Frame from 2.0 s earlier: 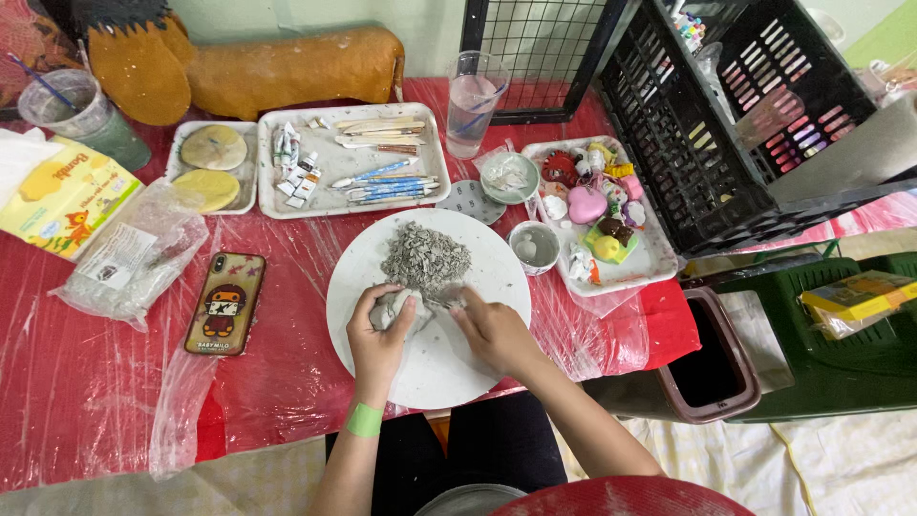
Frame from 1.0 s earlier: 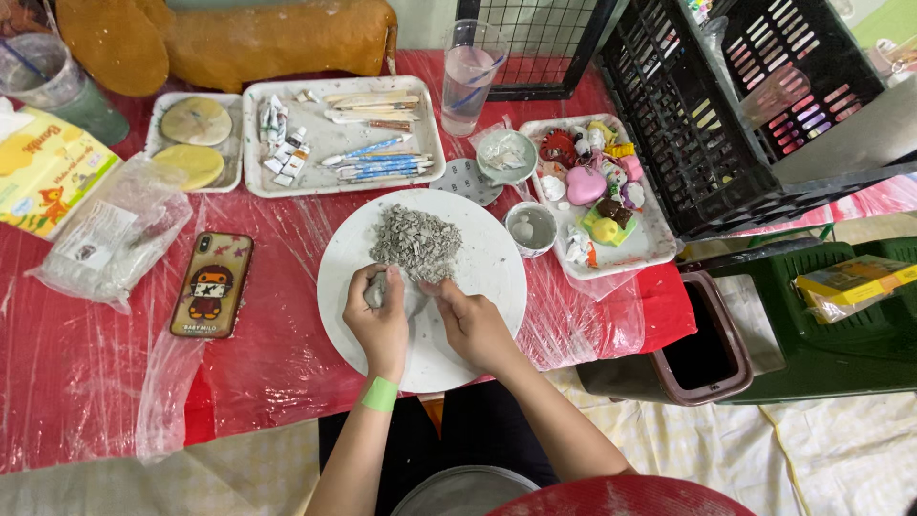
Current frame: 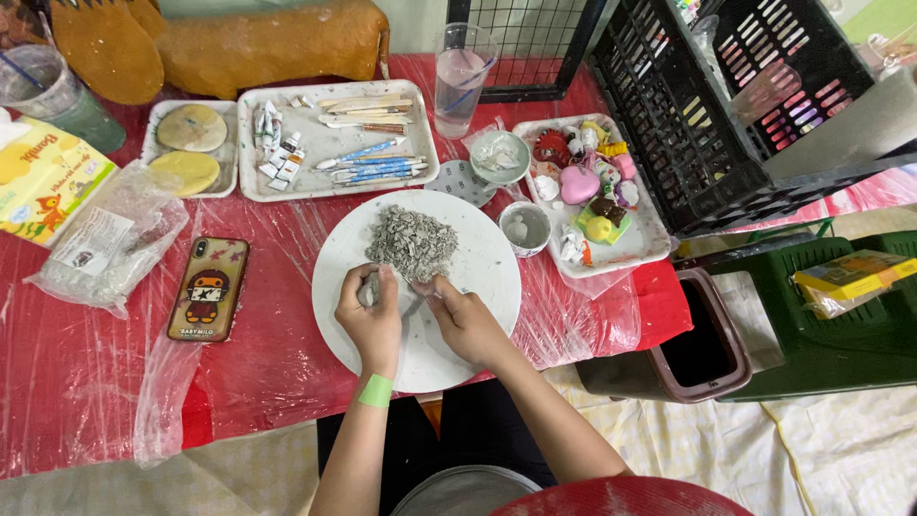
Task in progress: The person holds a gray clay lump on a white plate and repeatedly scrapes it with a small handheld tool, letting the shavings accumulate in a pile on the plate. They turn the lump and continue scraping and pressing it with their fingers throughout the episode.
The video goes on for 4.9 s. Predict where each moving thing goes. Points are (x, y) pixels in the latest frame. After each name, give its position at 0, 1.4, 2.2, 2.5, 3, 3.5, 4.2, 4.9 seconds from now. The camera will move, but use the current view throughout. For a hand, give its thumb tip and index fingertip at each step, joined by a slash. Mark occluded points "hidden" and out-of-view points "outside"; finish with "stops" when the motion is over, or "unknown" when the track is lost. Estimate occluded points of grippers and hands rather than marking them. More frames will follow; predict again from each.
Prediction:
right hand: (432, 304)/(432, 287) (426, 297)/(413, 279) (429, 295)/(425, 278) (438, 314)/(433, 293) (436, 294)/(430, 277) (450, 320)/(437, 306) stops

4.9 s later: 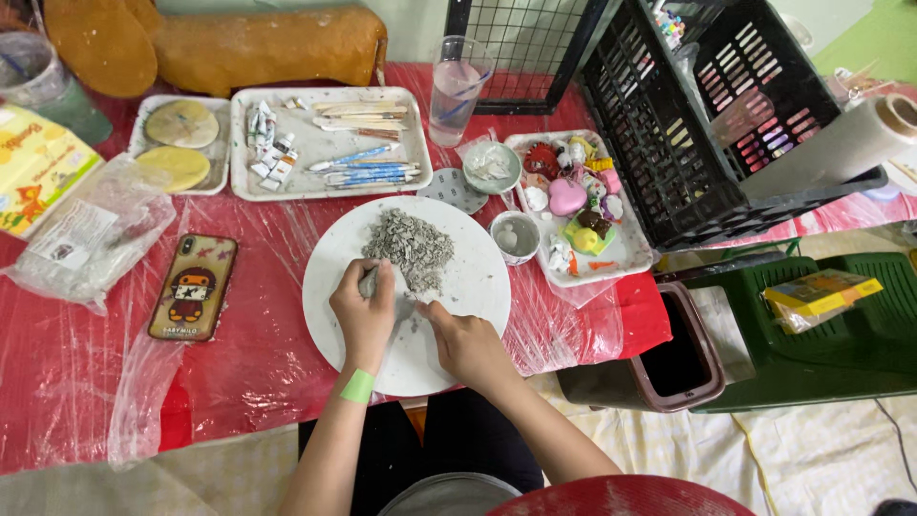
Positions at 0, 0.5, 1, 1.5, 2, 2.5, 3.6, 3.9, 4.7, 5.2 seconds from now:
gray clay lump: (383, 287) (372, 289) (380, 302) (368, 298) (370, 304) (388, 304) (372, 305) (371, 300) stops
wooden-handled wire loop tool: (417, 301) (437, 310) (449, 304) (420, 350) (424, 352) (428, 354) (398, 298) hidden hidden (400, 308)
left hand: (385, 265)/(380, 268) (372, 267)/(373, 270) (389, 310)/(390, 287) (382, 299)/(357, 299) (365, 304)/(355, 281) (368, 306)/(382, 271) (365, 282)/(367, 285) (361, 277)/(371, 277) (352, 276)/(363, 274) (351, 273)/(361, 271)
right hand: (434, 328)/(421, 307) (445, 323)/(441, 305) (445, 317)/(446, 292) (427, 363)/(426, 345) (429, 329)/(412, 331) (419, 319)/(405, 324) (406, 306)/(395, 290) (408, 302)/(406, 292) (402, 312)/(394, 292) (410, 326)/(409, 315)

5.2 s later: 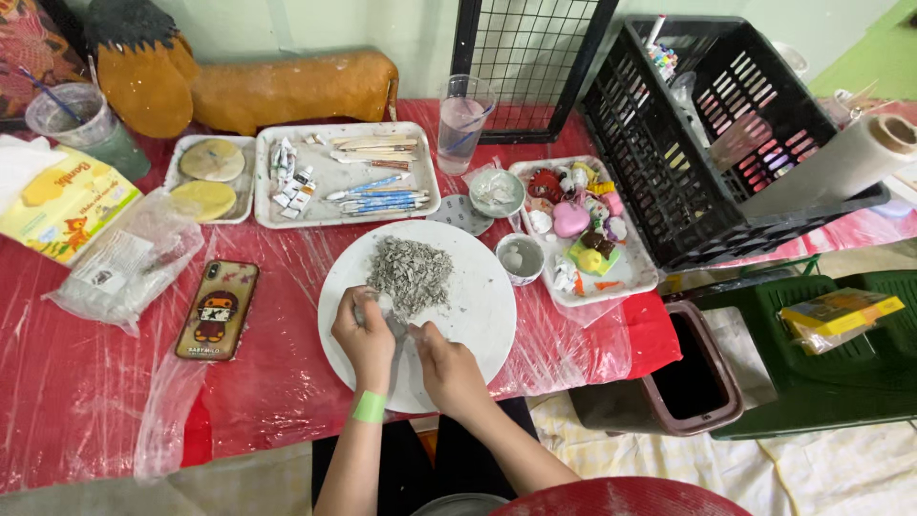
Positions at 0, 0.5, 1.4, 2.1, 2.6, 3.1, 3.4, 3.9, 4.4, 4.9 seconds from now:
gray clay lump: (383, 318) (383, 319) (391, 312) (387, 314) (386, 311) (388, 309) (394, 302) (384, 307) (363, 331) (314, 347)
wooden-handled wire loop tool: (411, 330) (416, 329) (424, 329) (421, 328) (419, 327) (411, 314) (424, 327) (439, 354) (455, 382) (414, 425)
left hand: (364, 296)/(373, 295) (365, 299)/(377, 298) (380, 289)/(390, 295) (369, 290)/(380, 291) (373, 288)/(382, 293) (386, 283)/(385, 288) (406, 281)/(400, 284) (391, 287)/(394, 294) (328, 307)/(353, 307) (271, 322)/(300, 321)
right hand: (421, 348)/(420, 336) (412, 331)/(407, 310) (435, 348)/(428, 331) (420, 322)/(413, 302) (430, 343)/(422, 330) (429, 335)/(415, 316) (439, 349)/(430, 331) (456, 367)/(451, 371) (433, 360)/(411, 367) (382, 397)/(365, 417)

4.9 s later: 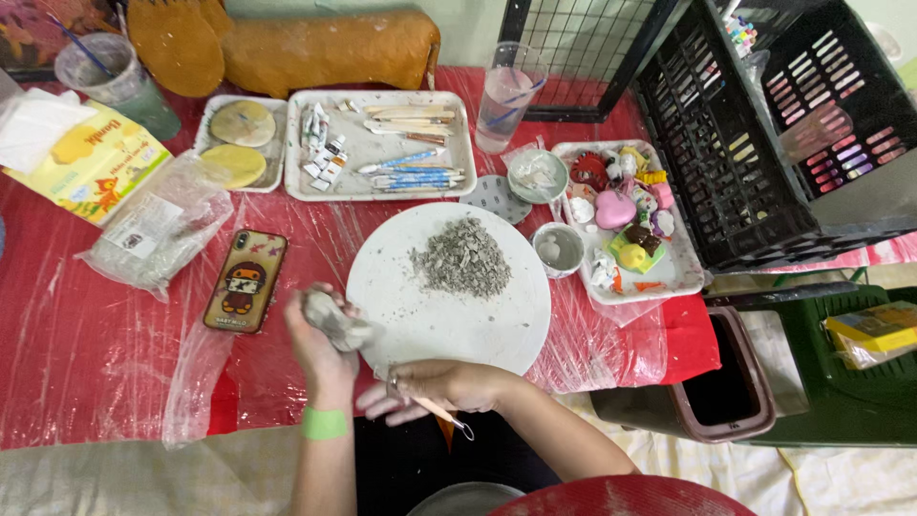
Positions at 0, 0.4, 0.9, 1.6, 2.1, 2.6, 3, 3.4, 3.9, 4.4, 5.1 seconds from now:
gray clay lump: (337, 321) (349, 365) (332, 356) (330, 344) (377, 326) (410, 306) (410, 308) (433, 273) (409, 299) (415, 297) (422, 305)
wooden-handled wire loop tool: (433, 409) (485, 361) (432, 359) (422, 311) (531, 319) (540, 293) (486, 302) (478, 301) (457, 302) (435, 308) (443, 294)
left hand: (296, 292)/(324, 293) (321, 336)/(343, 337) (304, 330)/(325, 323) (307, 308)/(332, 313) (363, 277)/(390, 288) (395, 271)/(403, 272) (405, 291)/(401, 281) (449, 268)/(437, 249) (401, 270)/(403, 271) (412, 269)/(411, 271) (418, 275)/(418, 275)
right hand: (403, 378)/(384, 396) (469, 332)/(436, 340) (411, 321)/(388, 329) (407, 277)/(386, 271) (512, 284)/(485, 292) (541, 287)/(521, 298) (488, 319)/(484, 293) (485, 320)/(478, 294) (463, 319)/(455, 298) (439, 316)/(435, 306) (442, 297)/(440, 292)

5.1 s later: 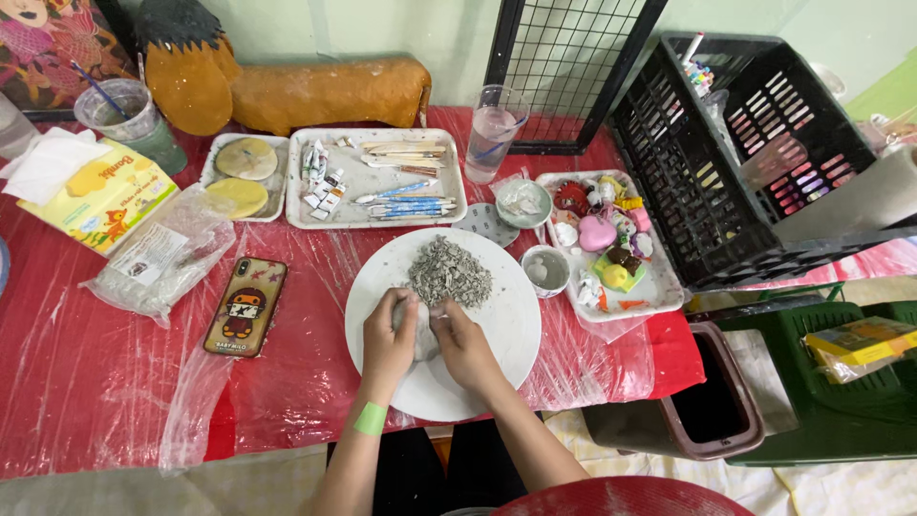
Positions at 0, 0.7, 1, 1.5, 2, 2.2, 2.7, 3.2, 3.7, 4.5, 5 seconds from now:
wooden-handled wire loop tool: (437, 318) (435, 319) (434, 320) (442, 344) (442, 342) (456, 356) (444, 327) (461, 322) (452, 337) (446, 338) (443, 336)
left hand: (413, 299)/(412, 299) (420, 302)/(415, 305) (408, 298)/(412, 301) (411, 294)/(415, 300) (415, 294)/(419, 306) (404, 290)/(411, 299) (407, 297)/(410, 302) (417, 299)/(418, 303) (419, 293)/(417, 299) (423, 292)/(419, 292) (433, 302)/(432, 300)
right hand: (436, 321)/(434, 316) (448, 337)/(442, 327) (439, 329)/(437, 317) (452, 360)/(450, 352) (452, 356)/(447, 346) (466, 367)/(459, 358) (446, 335)/(439, 323) (461, 335)/(456, 329) (456, 351)/(453, 342) stops

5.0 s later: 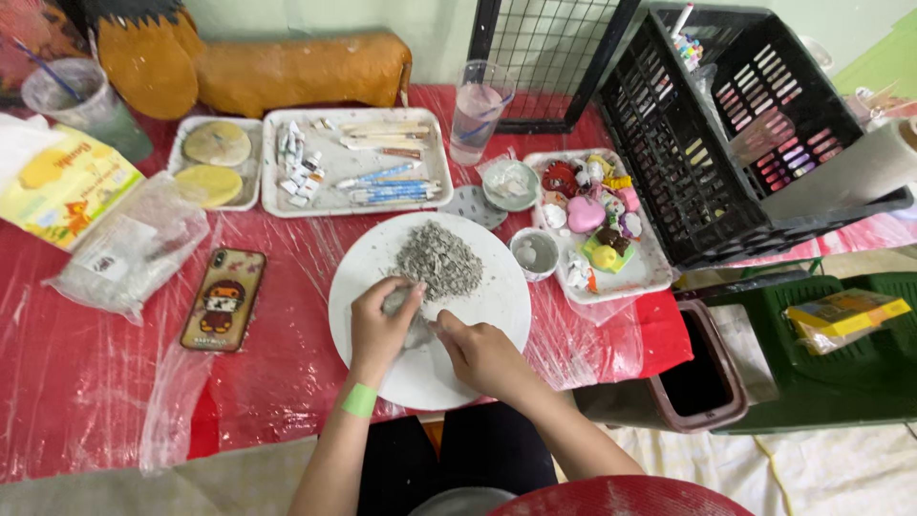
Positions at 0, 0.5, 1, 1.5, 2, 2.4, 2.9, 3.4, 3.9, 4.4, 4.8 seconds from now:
gray clay lump: (408, 317) (405, 318) (408, 311) (405, 307) (409, 305) (413, 305) (417, 302) (414, 306) (401, 302) (390, 313) (394, 319)
wooden-handled wire loop tool: (431, 324) (429, 324) (450, 315) (446, 333) (432, 321) (440, 315) (449, 308) (459, 301) (439, 311) (428, 318) (424, 323)
left hand: (421, 290)/(419, 288) (417, 287)/(408, 285) (412, 278)/(406, 279) (409, 271)/(405, 272) (415, 277)/(413, 277) (405, 272)/(411, 272) (403, 271)/(415, 273) (398, 269)/(408, 271) (411, 294)/(395, 260) (409, 320)/(391, 284) (413, 330)/(397, 297)
right hand: (440, 340)/(438, 327) (438, 337)/(440, 327) (453, 327)/(454, 317) (453, 344)/(454, 334) (453, 344)/(443, 330) (436, 318)/(437, 309) (443, 312)/(440, 300) (464, 316)/(466, 301) (444, 327)/(439, 306) (435, 335)/(428, 309) (435, 337)/(428, 325)

